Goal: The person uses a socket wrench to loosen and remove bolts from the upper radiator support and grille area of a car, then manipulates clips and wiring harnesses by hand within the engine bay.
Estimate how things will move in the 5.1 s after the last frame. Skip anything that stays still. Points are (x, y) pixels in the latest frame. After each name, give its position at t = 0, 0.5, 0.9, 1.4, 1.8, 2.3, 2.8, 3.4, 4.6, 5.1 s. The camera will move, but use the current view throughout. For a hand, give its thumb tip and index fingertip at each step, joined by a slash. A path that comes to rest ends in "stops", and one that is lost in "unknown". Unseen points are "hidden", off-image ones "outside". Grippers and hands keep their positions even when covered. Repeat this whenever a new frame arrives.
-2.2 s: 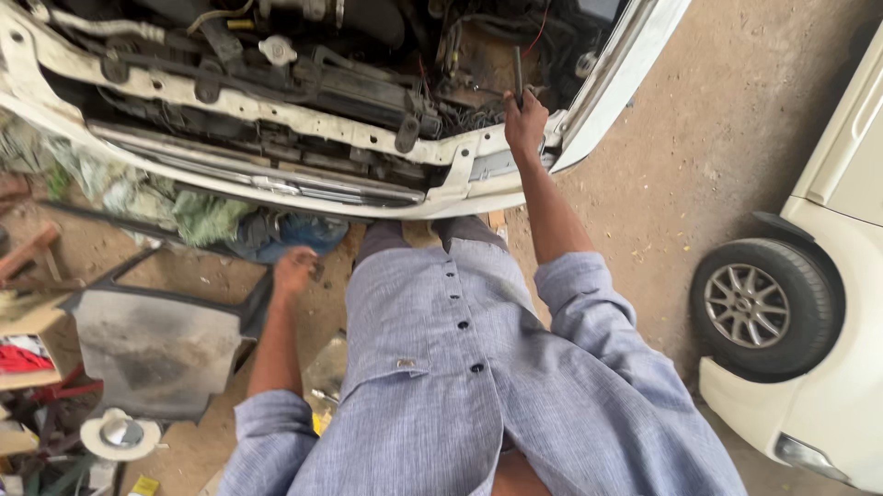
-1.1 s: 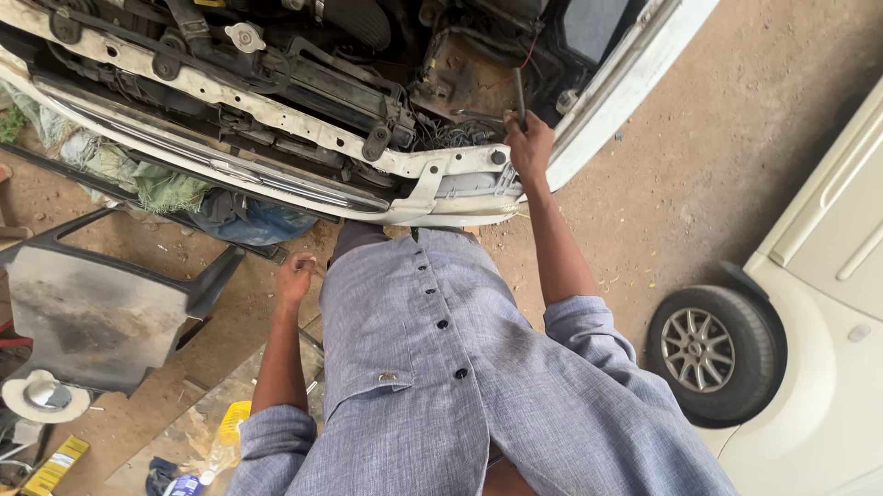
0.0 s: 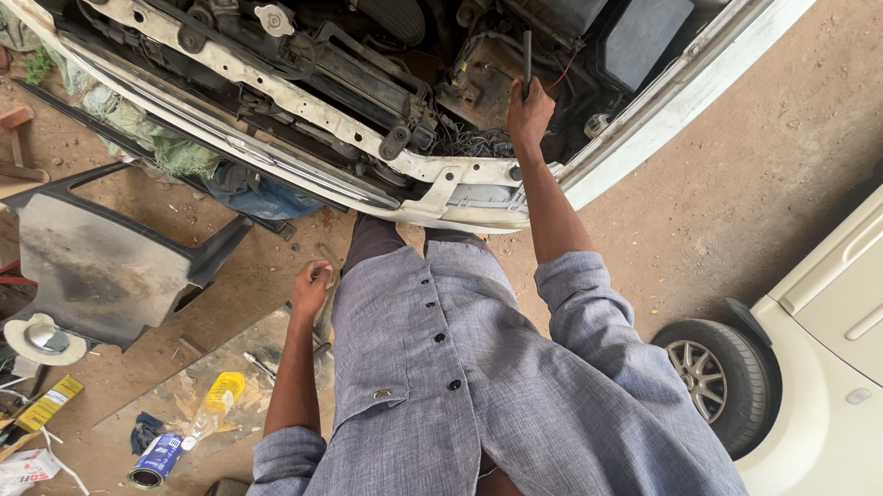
T-handle socket wrench: (524, 80) (520, 72) (536, 70) (519, 74) (507, 63) (517, 51) (379, 222) (302, 275) (275, 268) (223, 286)
left hand: (327, 268)/(326, 262) (329, 270)/(327, 265) (329, 268)/(328, 263) (330, 268)/(329, 262) (330, 269)/(329, 264) (333, 269)/(331, 264) (305, 262)/(265, 246) (266, 296)/(267, 292) (275, 258)/(280, 253) (210, 260)/(204, 249)
right hand: (518, 79)/(517, 91) (515, 72)/(522, 88) (529, 68)/(524, 73) (514, 74)/(519, 84) (502, 70)/(507, 81) (514, 58)/(524, 64) (429, 203)/(424, 206) (301, 279)/(307, 279) (277, 305)/(275, 299) (224, 345)/(230, 329)

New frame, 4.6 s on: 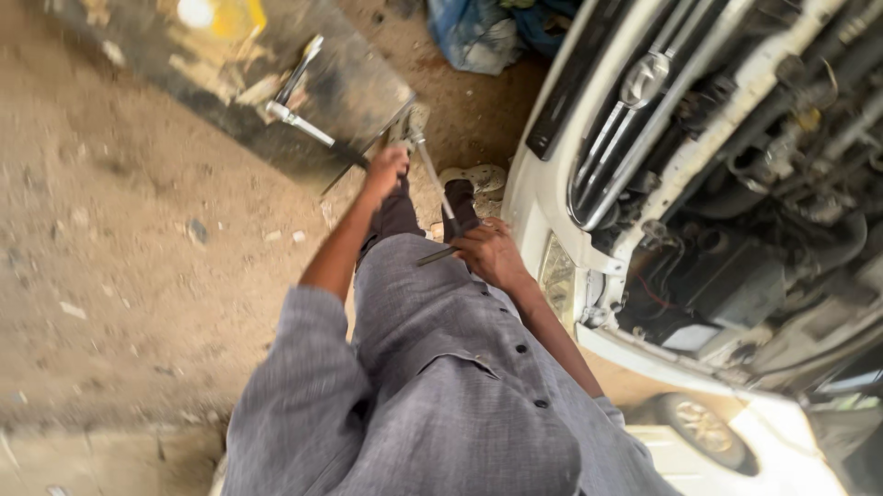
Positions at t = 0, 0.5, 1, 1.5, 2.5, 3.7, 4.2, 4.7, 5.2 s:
T-handle socket wrench: (435, 186) (476, 219) (578, 247) (625, 214) (660, 34) (650, 39) (667, 18) (658, 84) (664, 70)
left hand: (406, 152)/(409, 149) (429, 141)/(419, 112) (531, 131)/(515, 123) (615, 90)/(612, 87) (704, 24)/(690, 29) (631, 42)/(647, 36) (652, 26)/(655, 33) (659, 91)/(665, 97) (657, 77)/(663, 80)
right hand: (457, 257)/(455, 245) (509, 336)/(516, 314) (617, 340)/(618, 309) (631, 321)/(656, 283) (561, 117)/(569, 109) (571, 74)/(564, 82) (587, 29)/(573, 46) (586, 83)/(570, 96) (588, 90)/(576, 95)

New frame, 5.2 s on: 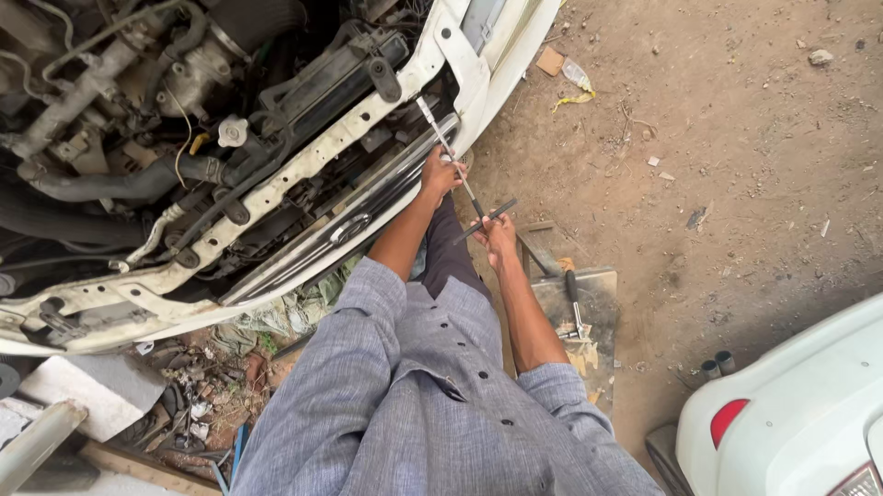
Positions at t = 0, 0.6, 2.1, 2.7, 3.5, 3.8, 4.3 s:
left hand: (456, 161)/(455, 149) (456, 162)/(453, 153) (482, 233)/(469, 233) (482, 236)/(471, 232) (479, 184)/(481, 197) (475, 180)/(480, 191) (477, 174)/(479, 189)
right hand: (485, 215)/(490, 207) (489, 214)/(491, 206) (484, 227)/(498, 212) (485, 229)/(499, 216) (537, 187)/(514, 208) (480, 216)/(462, 223) (486, 212)/(463, 218)

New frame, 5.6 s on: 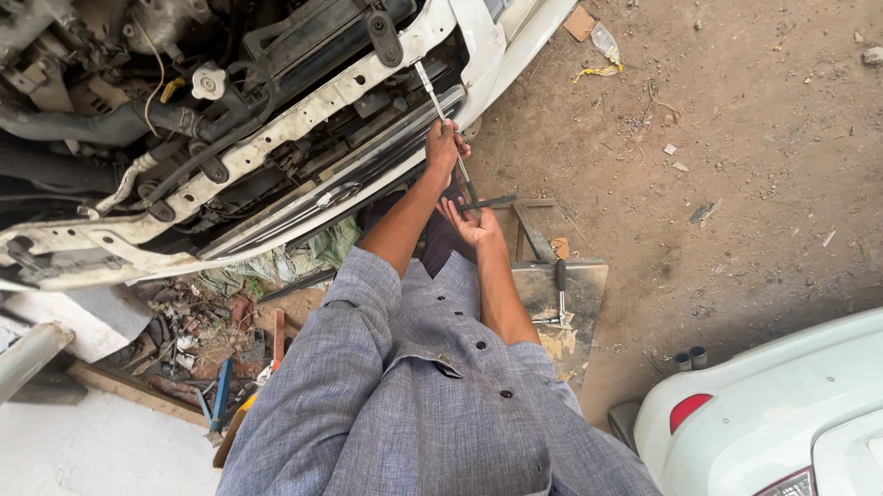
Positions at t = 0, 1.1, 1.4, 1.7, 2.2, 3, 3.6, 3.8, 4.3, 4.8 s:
T-handle socket wrench: (447, 131) (452, 123) (453, 121) (452, 112) (444, 114) (439, 115) (447, 118) (445, 121) (443, 125) (445, 118)
left hand: (447, 120)/(457, 130) (443, 105)/(455, 116) (443, 112)/(456, 122) (450, 110)/(461, 118) (444, 110)/(454, 119) (439, 106)/(447, 117) (439, 103)/(448, 111) (439, 105)/(447, 113) (436, 100)/(442, 109) (442, 94)/(448, 103)
right hand: (476, 195)/(459, 197) (498, 182)/(494, 179) (485, 183)/(499, 171) (501, 187)/(500, 169) (461, 196)/(468, 187) (483, 185)/(470, 191) (489, 185)/(497, 174) (502, 187)/(509, 176) (475, 198)/(481, 194) (500, 186)/(474, 184)

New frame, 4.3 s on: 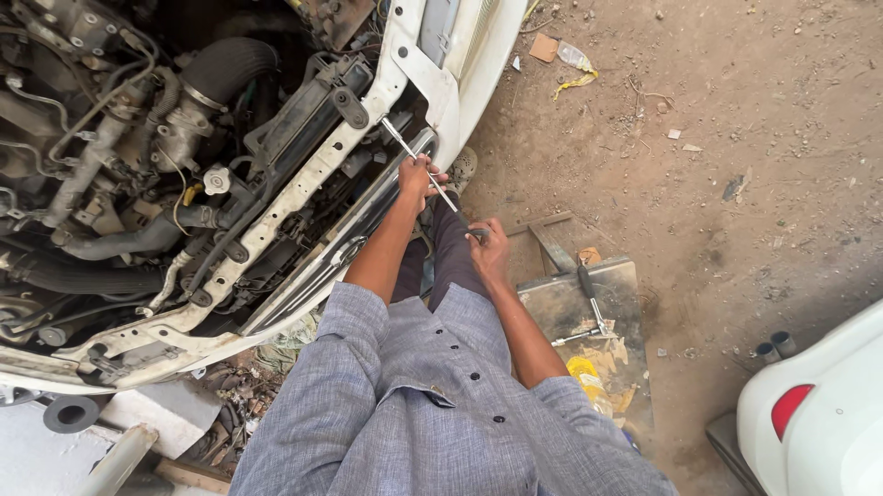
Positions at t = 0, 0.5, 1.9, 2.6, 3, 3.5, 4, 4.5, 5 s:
T-handle socket wrench: (429, 175) (430, 169) (436, 171) (438, 172) (443, 175) (435, 212) (398, 217) stops
left hand: (422, 155)/(429, 162) (425, 149)/(433, 155) (427, 148)/(429, 147) (426, 147)/(430, 148) (431, 150)/(435, 152) (421, 192)/(423, 193) (390, 202)/(392, 201) (387, 195)/(390, 198) (390, 194)/(393, 197)
right hand: (468, 234)/(473, 229) (491, 219)/(468, 222) (478, 234)/(485, 222) (477, 232)/(483, 223) (478, 231)/(485, 221) (481, 250)/(481, 244) (444, 261)/(444, 260) (446, 252)/(444, 251) (446, 254)/(444, 255)

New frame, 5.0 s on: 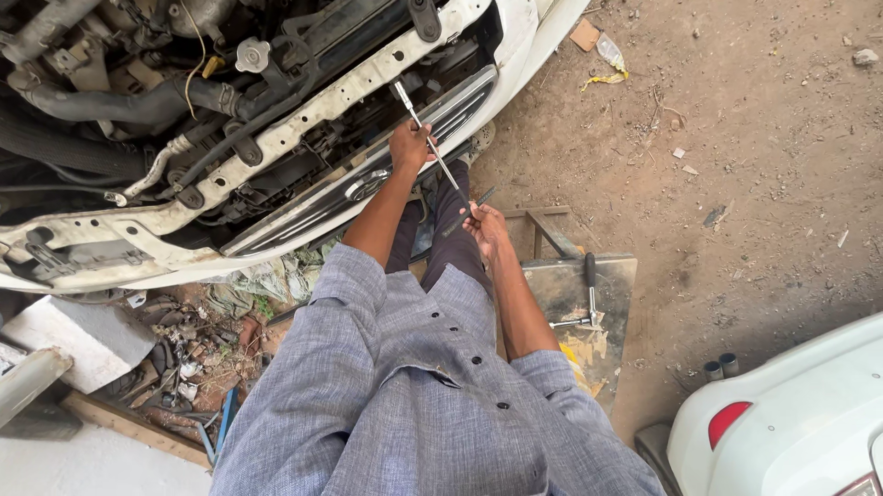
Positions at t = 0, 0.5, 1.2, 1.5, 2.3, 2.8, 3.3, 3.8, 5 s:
left hand: (428, 125)/(429, 130) (426, 122)/(429, 132) (426, 121)/(424, 133) (444, 136)/(433, 143) (470, 222)/(463, 223) (465, 226)/(455, 219) (455, 183)/(456, 189) (441, 165)/(447, 172) (428, 137)/(436, 143)
right hand: (473, 204)/(469, 205) (474, 200)/(471, 199) (469, 203)/(466, 202) (469, 199)/(471, 197) (477, 210)/(485, 193) (475, 212)/(492, 193) (462, 207)/(475, 211) (468, 208)/(461, 207) (482, 211)/(471, 212)

